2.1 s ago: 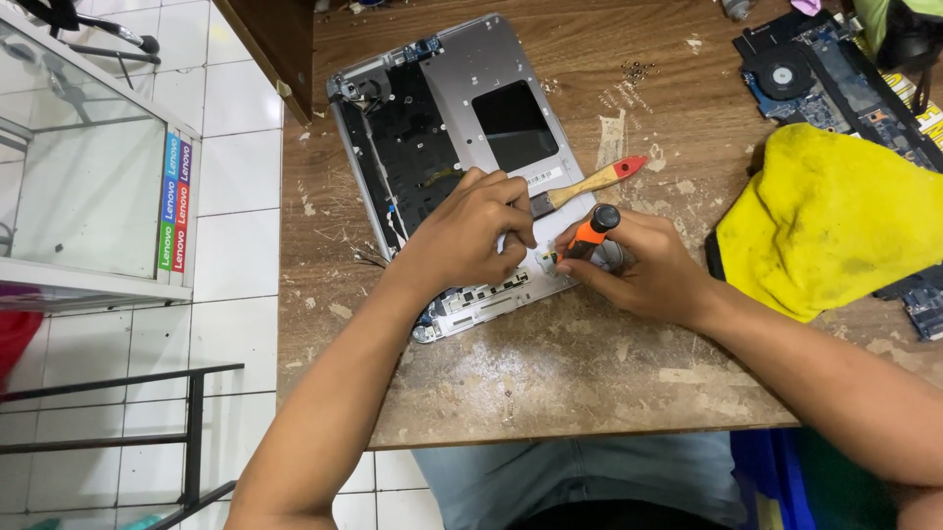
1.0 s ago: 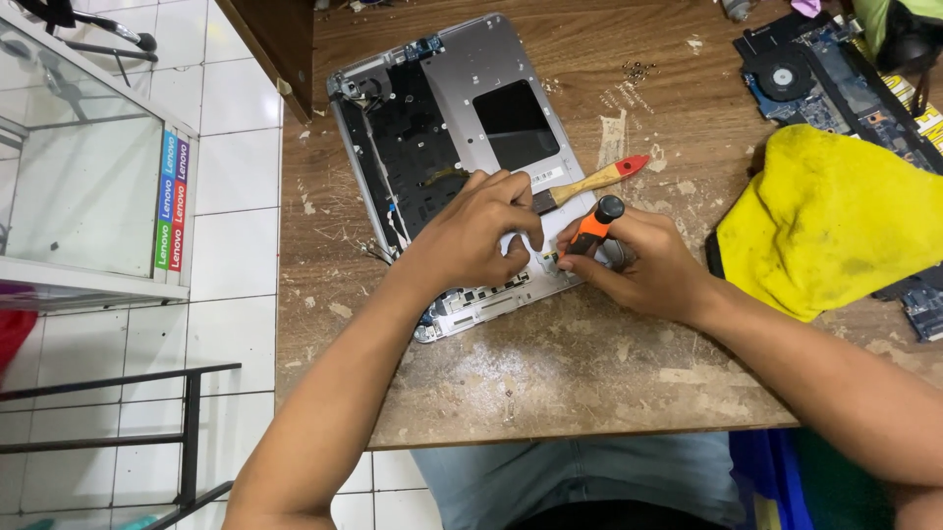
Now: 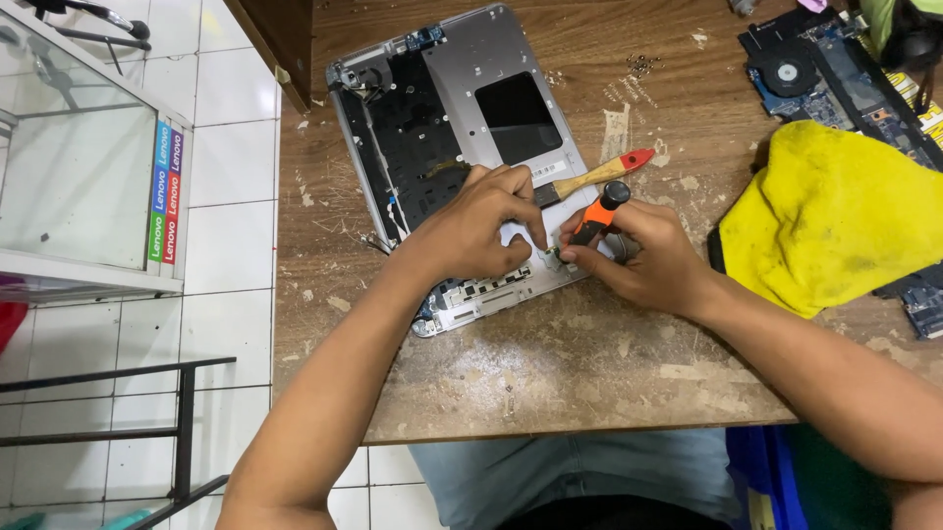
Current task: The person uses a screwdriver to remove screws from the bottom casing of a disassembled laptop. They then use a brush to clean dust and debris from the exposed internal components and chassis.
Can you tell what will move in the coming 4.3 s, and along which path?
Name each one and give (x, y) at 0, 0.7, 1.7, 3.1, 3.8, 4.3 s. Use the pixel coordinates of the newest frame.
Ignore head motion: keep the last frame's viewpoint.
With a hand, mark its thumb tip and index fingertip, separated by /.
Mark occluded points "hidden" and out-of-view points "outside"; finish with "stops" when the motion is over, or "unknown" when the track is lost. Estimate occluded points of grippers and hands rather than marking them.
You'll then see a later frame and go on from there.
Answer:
orange and black screwdriver: (594, 219) (597, 222) (576, 255) (733, 87) (675, 201) (667, 207)
left hand: (517, 244)/(534, 252) (541, 250)/(547, 235) (546, 251)/(546, 239) (548, 244)/(546, 239) (578, 232)/(577, 222) (578, 250)/(575, 243)
right hand: (561, 248)/(566, 229) (568, 252)/(572, 235) (560, 275)/(568, 262) (709, 88)/(699, 73) (662, 195)/(644, 198) (655, 198)/(644, 207)

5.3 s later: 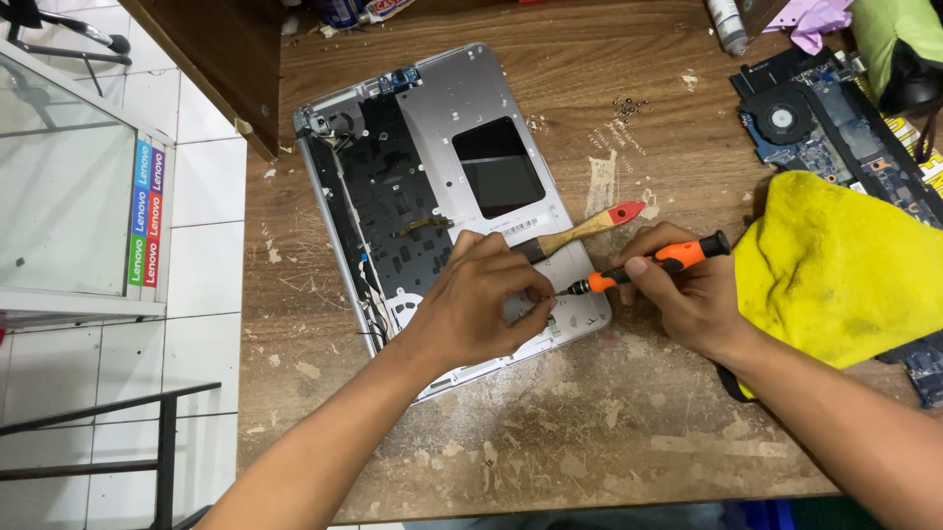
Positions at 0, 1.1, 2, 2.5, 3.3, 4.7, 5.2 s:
orange and black screwdriver: (645, 266) (647, 272) (638, 274) (629, 265) (570, 267) (536, 286) (541, 293)
left hand: (551, 305)/(548, 301) (551, 304)/(551, 304) (548, 303)/(539, 307) (537, 303)/(540, 290) (503, 250)/(542, 247) (550, 300)/(546, 275) (562, 301)/(564, 283)
right hand: (630, 258)/(617, 266) (625, 270)/(616, 276) (607, 290)/(601, 269) (605, 278)/(614, 224) (561, 288)/(572, 230) (533, 290)/(542, 273) (546, 282)/(561, 284)

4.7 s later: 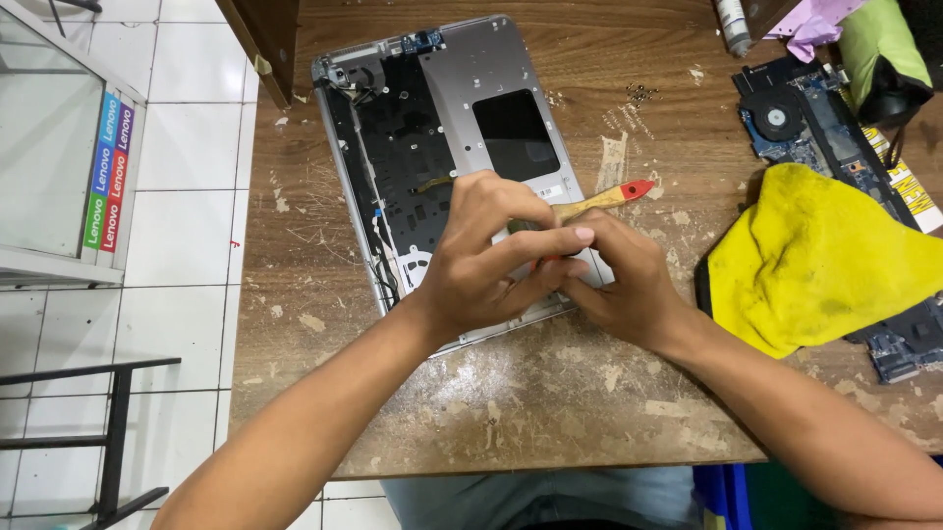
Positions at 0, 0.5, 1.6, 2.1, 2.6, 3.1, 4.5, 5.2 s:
left hand: (584, 263)/(583, 238) (596, 265)/(601, 246) (597, 264)/(593, 241) (602, 274)/(595, 252) (607, 267)/(596, 247) (599, 271)/(598, 244) (591, 253)/(597, 238) (590, 256)/(595, 235)
right hand: (547, 265)/(559, 248) (561, 257)/(576, 260) (557, 255)/(573, 258) (548, 260)/(579, 267) (563, 257)/(585, 263) (546, 255)/(576, 260) (556, 261)/(551, 253) (543, 249)/(576, 257)

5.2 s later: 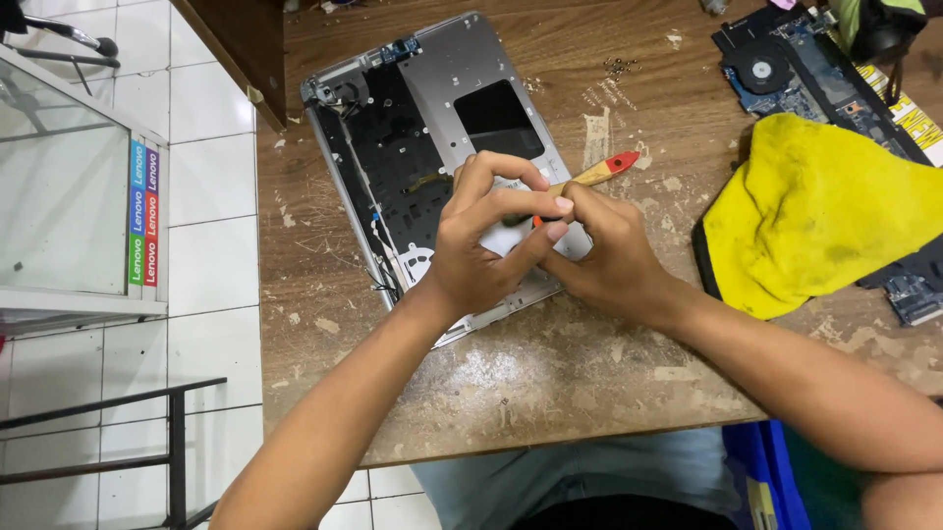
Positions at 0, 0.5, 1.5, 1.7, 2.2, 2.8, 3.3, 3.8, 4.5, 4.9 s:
orange and black screwdriver: (538, 222) (528, 216) (459, 186) (462, 189) (466, 191) (469, 194) (472, 195) (469, 172) (466, 169) (470, 176)
wooden brush with red-tipped handle: (588, 177) (588, 177) (579, 178) (623, 178) (636, 178) (591, 148) (540, 111) (514, 74) (497, 14) (512, 66)
left hand: (566, 225)/(568, 204) (556, 216)/(557, 192) (447, 159)/(429, 104) (453, 159)/(437, 104) (458, 162)/(448, 110) (461, 162)/(456, 114) (470, 162)/(461, 110) stops
right hand: (529, 227)/(561, 230) (529, 239)/(550, 230) (597, 198)/(595, 165) (626, 167)/(631, 146) (633, 170)/(658, 155) (592, 141)/(613, 124) (534, 97)/(546, 96) (504, 70)/(515, 57) (487, 7)/outside (500, 71)/(511, 72)

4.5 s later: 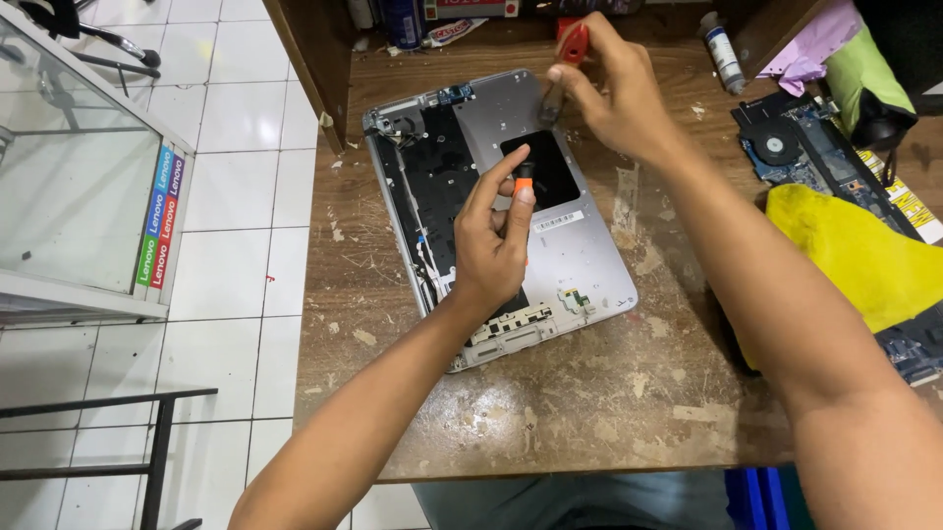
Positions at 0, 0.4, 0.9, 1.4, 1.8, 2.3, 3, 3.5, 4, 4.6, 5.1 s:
orange and black screwdriver: (522, 199) (523, 205) (521, 225) (522, 223) (524, 227) (531, 230) (512, 218) (493, 206) (484, 204) stops
wooden brush with red-tipped handle: (561, 74) (567, 117) (612, 146) (636, 223) (692, 231) (707, 217) (643, 269) (637, 258) (616, 234) (609, 144) (577, 147)
left hand: (526, 193)/(523, 150) (527, 195)/(525, 153) (520, 197)/(522, 159) (522, 197)/(522, 159) (522, 198)/(521, 161) (530, 201)/(528, 164) (498, 184)/(490, 156) (472, 170)/(465, 144) stops
right hand: (553, 67)/(561, 62) (554, 120)/(563, 121) (585, 148)/(595, 137) (614, 226)/(585, 203) (663, 230)/(639, 206) (663, 231)/(670, 212) (601, 286)/(603, 281) (601, 268)/(607, 271) (590, 257)/(595, 260) (569, 165)/(578, 168) (553, 183)/(560, 183)

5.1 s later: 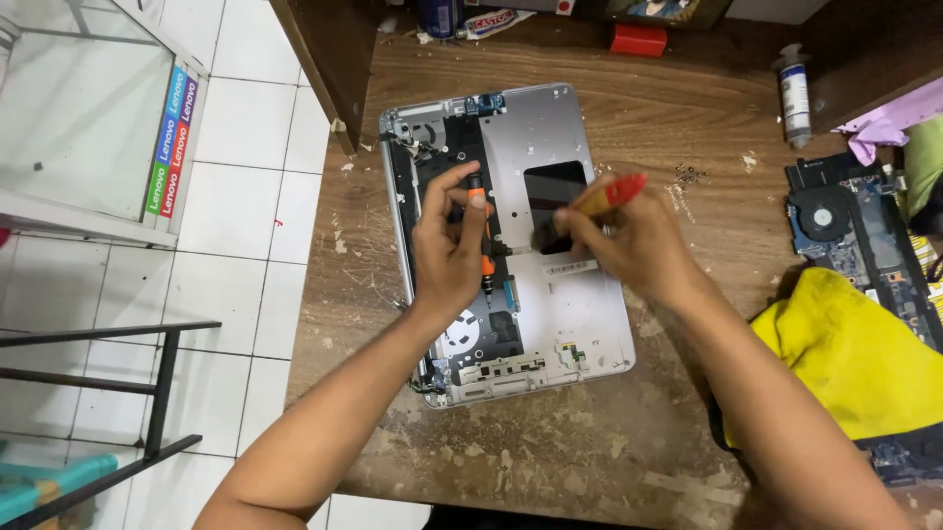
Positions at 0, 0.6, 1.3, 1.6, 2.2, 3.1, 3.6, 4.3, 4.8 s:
wooden brush with red-tipped handle: (588, 209) (544, 37) (591, 52) (594, 59) (585, 52) (575, 84) (571, 91) (562, 61) (590, 105)
right hand: (560, 225)/(568, 225) (520, 35)/(525, 48) (564, 62)/(579, 83) (570, 65)/(581, 82) (563, 67)/(589, 80) (558, 114)/(581, 124) (542, 119)/(556, 136) (545, 58)/(553, 85) (558, 124)/(579, 136)

